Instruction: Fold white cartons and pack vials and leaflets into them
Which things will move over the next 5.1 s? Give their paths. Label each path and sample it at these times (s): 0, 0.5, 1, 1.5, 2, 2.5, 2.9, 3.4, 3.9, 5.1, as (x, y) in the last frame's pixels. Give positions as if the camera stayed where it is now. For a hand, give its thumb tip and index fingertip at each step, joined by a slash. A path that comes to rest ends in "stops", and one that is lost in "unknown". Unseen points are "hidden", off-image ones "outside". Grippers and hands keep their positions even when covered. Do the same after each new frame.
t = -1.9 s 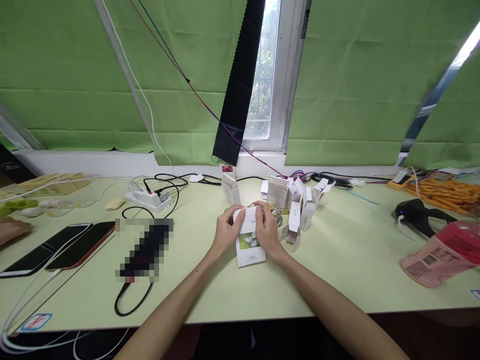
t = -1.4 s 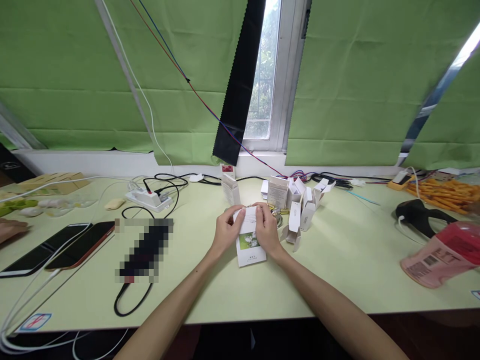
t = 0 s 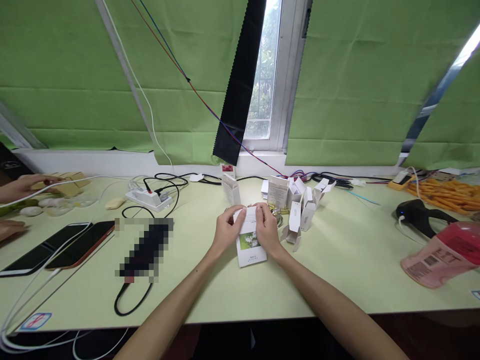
right hand: (258, 207)/(251, 211) (258, 207)/(251, 211) (258, 207)/(252, 212) (258, 208)/(251, 212) (258, 208)/(253, 214) (257, 207)/(251, 210) (250, 211)/(251, 199) (250, 212)/(249, 201) stops

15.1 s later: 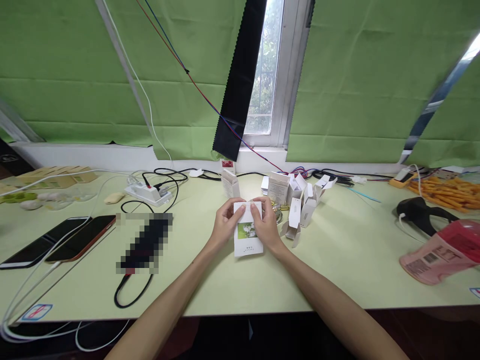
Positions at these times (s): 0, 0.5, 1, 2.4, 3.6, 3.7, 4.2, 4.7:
white carton with green flower picture: (248, 229) (248, 228) (248, 228) (247, 230) (247, 229) (245, 227) (241, 221) (232, 208)
left hand: (246, 207)/(246, 204) (246, 207)/(245, 201) (246, 207)/(244, 199) (245, 207)/(245, 204) (245, 203)/(240, 198) (243, 201)/(238, 197) (235, 198)/(232, 198) (215, 195)/(213, 197)
right hand: (253, 205)/(253, 203) (253, 205)/(254, 201) (253, 205)/(254, 198) (253, 205)/(248, 204) (253, 203)/(252, 190) (252, 203)/(252, 190) (250, 205)/(246, 192) (245, 212)/(244, 194)

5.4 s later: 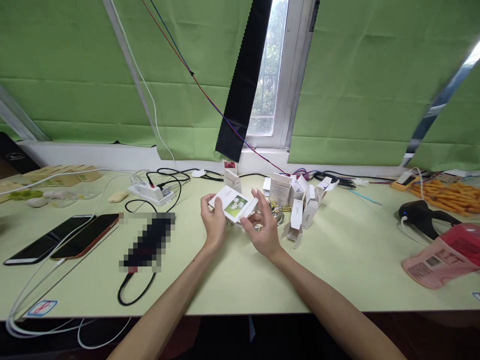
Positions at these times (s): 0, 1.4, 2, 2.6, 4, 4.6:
left hand: (218, 198)/(217, 197) (244, 203)/(235, 194) (242, 201)/(233, 194) (236, 198)/(227, 194) (232, 196)/(226, 195) (232, 197)/(228, 196)
right hand: (242, 219)/(257, 189) (250, 209)/(257, 191) (257, 210)/(257, 195) (251, 215)/(255, 194) (242, 220)/(254, 192) (242, 221)/(250, 195)

